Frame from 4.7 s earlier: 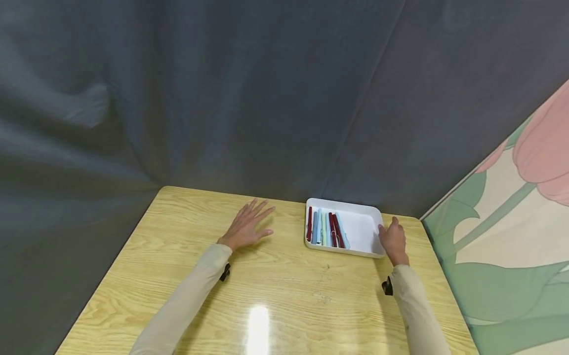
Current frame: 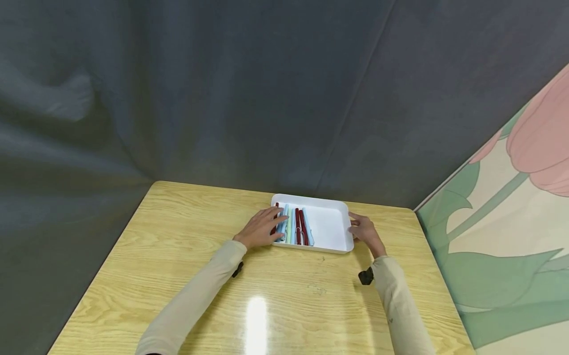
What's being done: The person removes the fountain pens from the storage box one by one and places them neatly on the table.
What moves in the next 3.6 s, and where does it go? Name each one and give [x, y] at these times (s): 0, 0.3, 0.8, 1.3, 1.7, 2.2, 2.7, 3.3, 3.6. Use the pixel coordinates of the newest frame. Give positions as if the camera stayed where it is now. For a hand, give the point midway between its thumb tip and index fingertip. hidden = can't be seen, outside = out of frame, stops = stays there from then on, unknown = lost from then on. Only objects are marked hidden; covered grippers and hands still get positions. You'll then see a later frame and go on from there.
steel blue fountain pen: [280, 225] [280, 225] [279, 224] [277, 223] [276, 223] [281, 221] [280, 221] [279, 217] [274, 215]
left hand: [292, 226] [292, 225] [292, 223] [288, 224] [284, 225] [289, 223] [290, 217] [288, 212] [283, 208]

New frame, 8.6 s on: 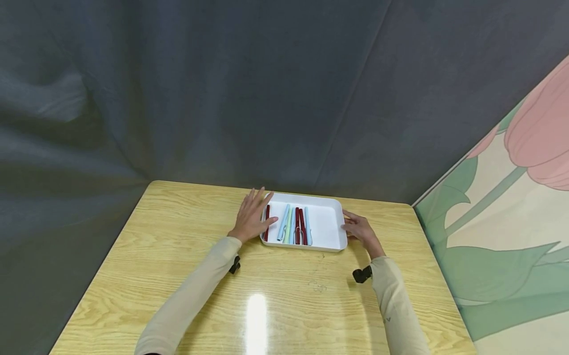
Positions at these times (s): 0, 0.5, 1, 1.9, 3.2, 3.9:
left hand: [281, 205] [288, 209] [291, 212] [283, 221] [288, 212] [281, 206]

